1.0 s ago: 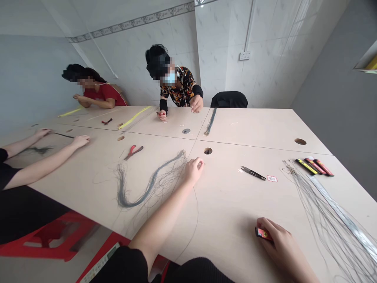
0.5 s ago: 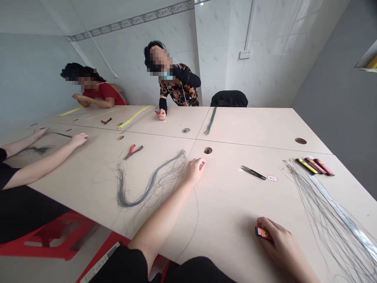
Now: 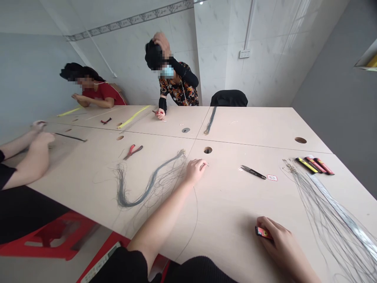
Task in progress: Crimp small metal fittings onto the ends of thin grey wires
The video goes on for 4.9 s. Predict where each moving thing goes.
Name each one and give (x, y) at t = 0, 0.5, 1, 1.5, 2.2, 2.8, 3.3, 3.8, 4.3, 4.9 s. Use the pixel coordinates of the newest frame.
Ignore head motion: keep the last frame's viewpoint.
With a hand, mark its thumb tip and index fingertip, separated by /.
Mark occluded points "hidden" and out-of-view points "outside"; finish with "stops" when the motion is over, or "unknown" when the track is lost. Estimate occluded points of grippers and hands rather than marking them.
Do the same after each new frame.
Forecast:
black lighter with colourful print: (263, 233) (263, 232) (264, 231) (255, 189) (240, 171) (238, 173) (235, 176) (234, 176) (235, 174) (237, 173)
single thin grey wire: (196, 197) (197, 197) (197, 199) (199, 208) (199, 204) (199, 205) stops
left hand: (204, 165)/(206, 166) (204, 163)/(206, 165) (205, 160)/(208, 162) (218, 168)/(219, 169) (217, 169)/(219, 170) (221, 172)/(222, 174) (221, 172)/(222, 175) (221, 174)/(222, 176) (224, 177)/(222, 176) (224, 175)/(223, 177)
right hand: (263, 234)/(260, 233) (264, 235)/(261, 233) (264, 234)/(261, 233) (245, 188)/(245, 194) (233, 174)/(234, 175) (228, 173)/(226, 174) (225, 177)/(225, 179) (225, 177)/(224, 178) (226, 176)/(226, 178) (227, 174)/(225, 176)

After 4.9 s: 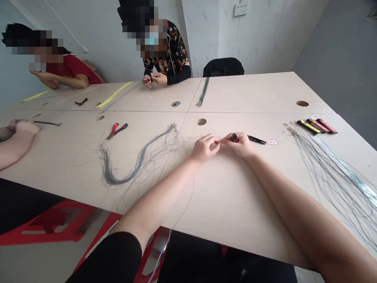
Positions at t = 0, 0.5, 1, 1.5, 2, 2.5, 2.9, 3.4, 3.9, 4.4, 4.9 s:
black lighter with colourful print: (234, 138) (232, 140) (232, 140) (235, 137) (235, 136) (228, 141) (225, 146) (225, 147) (230, 140) (232, 136) (232, 137)
right hand: (223, 141)/(221, 144) (224, 143)/(221, 145) (223, 142)/(221, 145) (225, 139)/(223, 141) (222, 140)/(224, 144) (219, 144)/(227, 149) (220, 145)/(229, 154) (220, 145)/(228, 153) (222, 137)/(227, 148) (222, 134)/(222, 141) (219, 140)/(220, 144)

